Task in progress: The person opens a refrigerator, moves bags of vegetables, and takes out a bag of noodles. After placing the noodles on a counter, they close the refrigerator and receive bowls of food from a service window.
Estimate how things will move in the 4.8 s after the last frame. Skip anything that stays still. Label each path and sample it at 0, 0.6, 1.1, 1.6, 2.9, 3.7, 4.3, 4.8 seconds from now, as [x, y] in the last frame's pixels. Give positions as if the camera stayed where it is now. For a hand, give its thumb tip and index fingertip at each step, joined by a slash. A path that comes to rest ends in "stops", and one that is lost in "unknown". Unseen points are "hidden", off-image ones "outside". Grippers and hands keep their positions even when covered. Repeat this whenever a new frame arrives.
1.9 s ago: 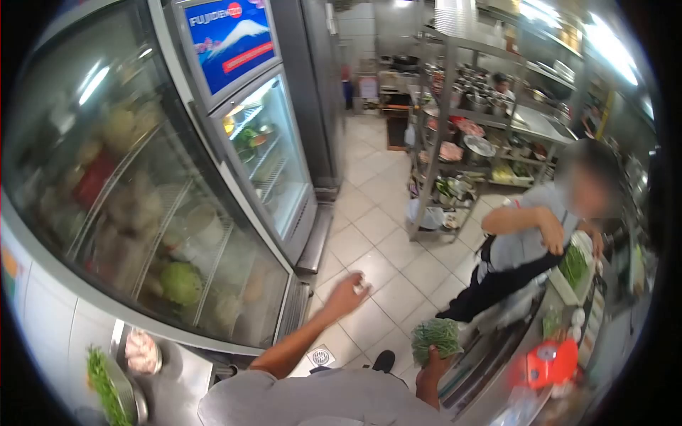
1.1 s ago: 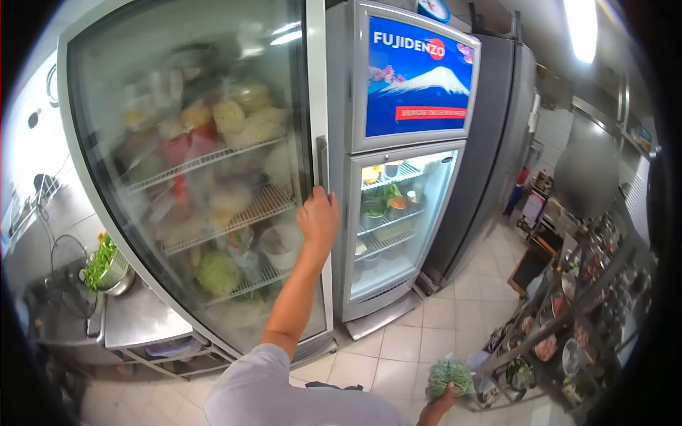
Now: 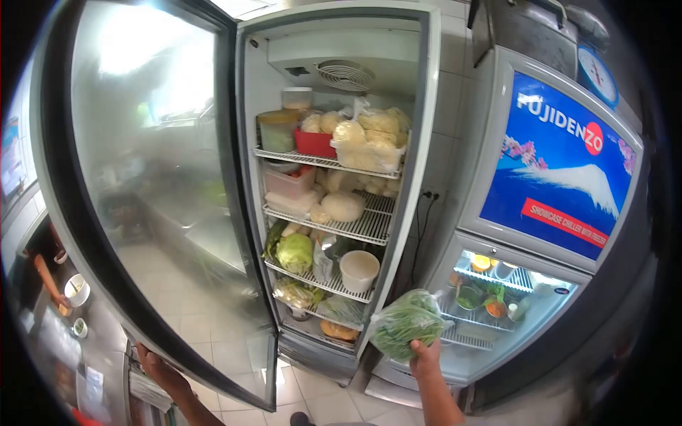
glass refrigerator door: [165, 213] [161, 148] stops
pair of knotted bags of green beans: [406, 324] [256, 298] [242, 275] [228, 241] [239, 260] [235, 250] [234, 242] [239, 228]
left hand: [147, 349]/[150, 334] [216, 328]/[190, 288] [243, 299]/[230, 265] [234, 249]/[223, 235] [220, 258]/[226, 256] [225, 255]/[220, 241] [224, 245]/[222, 235] [235, 239]/[226, 223]
right hand: [414, 340]/[420, 315] [261, 314]/[274, 292] [248, 300]/[255, 257] [316, 119]/[315, 103] [333, 112]/[344, 108] [341, 116]/[340, 111] [325, 109]/[331, 111] [326, 103]/[337, 108]

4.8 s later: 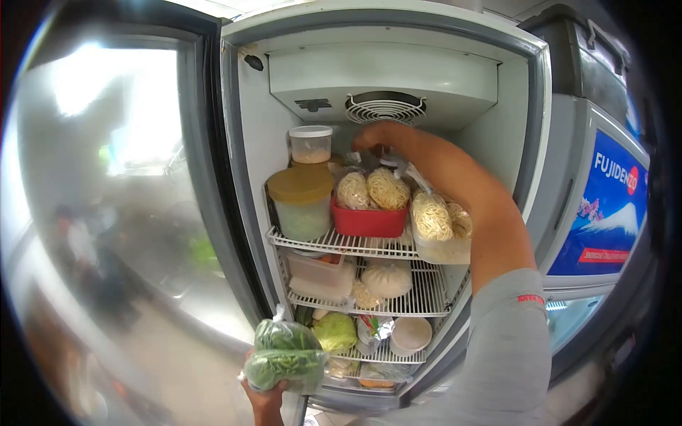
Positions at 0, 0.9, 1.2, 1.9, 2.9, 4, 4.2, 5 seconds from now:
pair of knotted bags of green beans: [285, 357] [298, 371] [304, 373] [360, 153] [356, 157] hidden hidden hidden
left hand: [287, 375]/[261, 350] [318, 385]/[279, 353] [330, 373]/[276, 344] outside/[267, 416] outside/[295, 411] [329, 425]/[330, 404] [327, 421]/[330, 401] [317, 417]/[326, 397]
right hand: [353, 147]/[364, 150] [343, 412]/[269, 354] [335, 393]/[274, 380] [386, 153]/[354, 134] [375, 170]/[378, 159] [377, 166]/[383, 162] [375, 160]/[378, 166] [382, 169]/[387, 168]

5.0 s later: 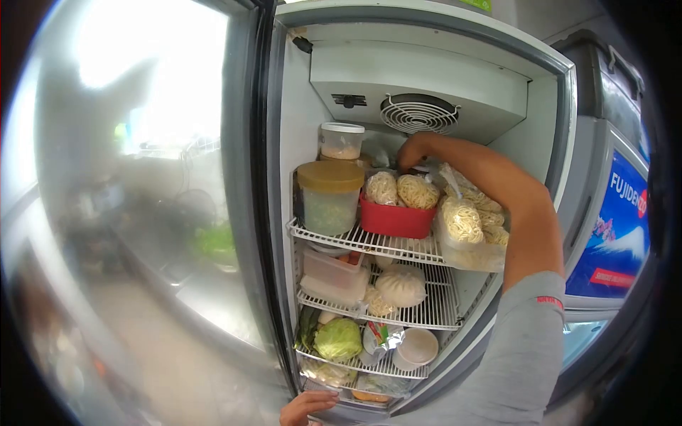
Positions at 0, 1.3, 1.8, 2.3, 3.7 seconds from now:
clear bag of green beans: hidden outside outside outside [354, 410]
left hand: [322, 424]/[332, 403] outside outside outside outside/[333, 413]
right hand: [408, 175]/[413, 174] [440, 228]/[424, 189] outside outside [376, 420]/[366, 422]

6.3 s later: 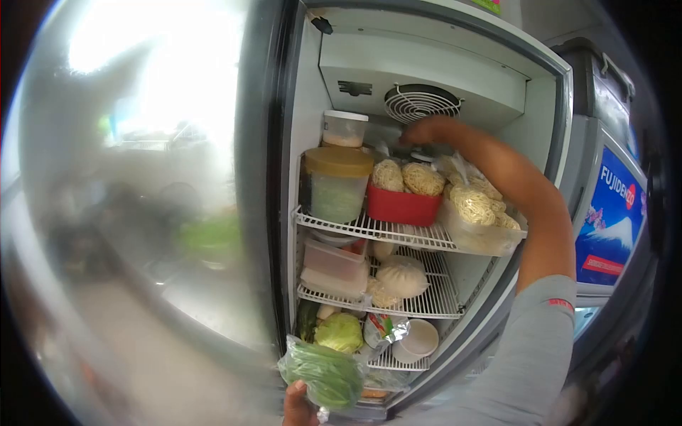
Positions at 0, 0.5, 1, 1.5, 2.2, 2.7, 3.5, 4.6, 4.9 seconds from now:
clear bag of green beans: [323, 374] [336, 348] [401, 172] [385, 140] [397, 149] [423, 169] stops
clear bag of green beans: hidden [353, 384] [341, 354] [344, 363] [341, 353] [336, 334] [386, 138] stops
left hand: [299, 378]/[311, 360] [299, 355]/[321, 331] [325, 360]/[339, 333] [325, 368]/[336, 365] [308, 352]/[328, 339] [295, 325]/[326, 303] [311, 375]/[354, 347] [289, 400]/[328, 380] [297, 416]/[316, 390]
right hand: [397, 138]/[404, 140] [370, 366]/[336, 365] [431, 184]/[404, 155] [409, 139]/[405, 137] [390, 142]/[406, 140] [375, 350]/[342, 349] [401, 136]/[393, 128] [404, 150]/[404, 145] [450, 244]/[437, 209]

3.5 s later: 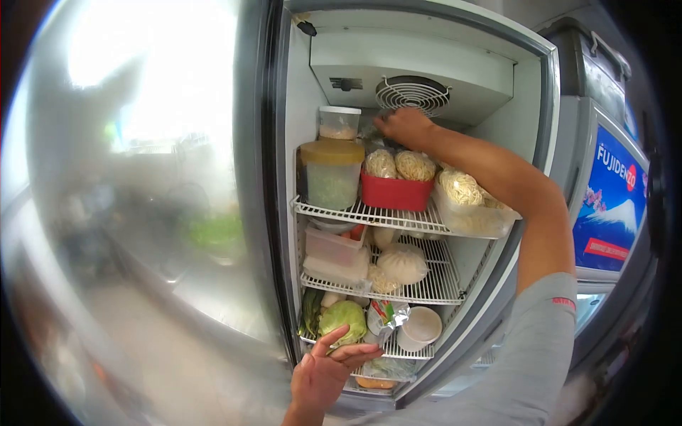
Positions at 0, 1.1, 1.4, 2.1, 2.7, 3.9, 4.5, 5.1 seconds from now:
glass refrigerator door: [155, 208] [155, 208] [155, 208] [155, 208] [226, 400] [389, 318] [314, 349] [314, 349]
left hand: [306, 351]/[347, 325] [287, 379]/[325, 360] [294, 395]/[314, 370] unknown
right hand: [392, 126]/[384, 119] [397, 139]/[397, 136] [429, 220]/[415, 188] [405, 425]/[408, 424] outside [394, 422]/[395, 423] outside [285, 413]/[287, 416]

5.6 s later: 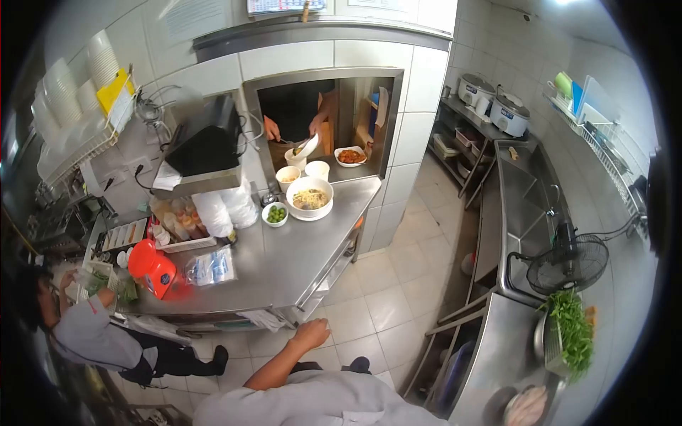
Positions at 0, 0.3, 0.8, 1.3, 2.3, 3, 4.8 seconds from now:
left hand: [330, 329]/[323, 324] [325, 314]/[319, 312] [274, 304]/[278, 310] [273, 300]/[280, 308] [282, 296]/[297, 299] stops
right hand: [391, 392]/[389, 392] [419, 338]/[417, 339] [399, 270]/[397, 274] [371, 201]/[368, 196] [374, 193]/[369, 192] [374, 197]/[372, 198] unknown

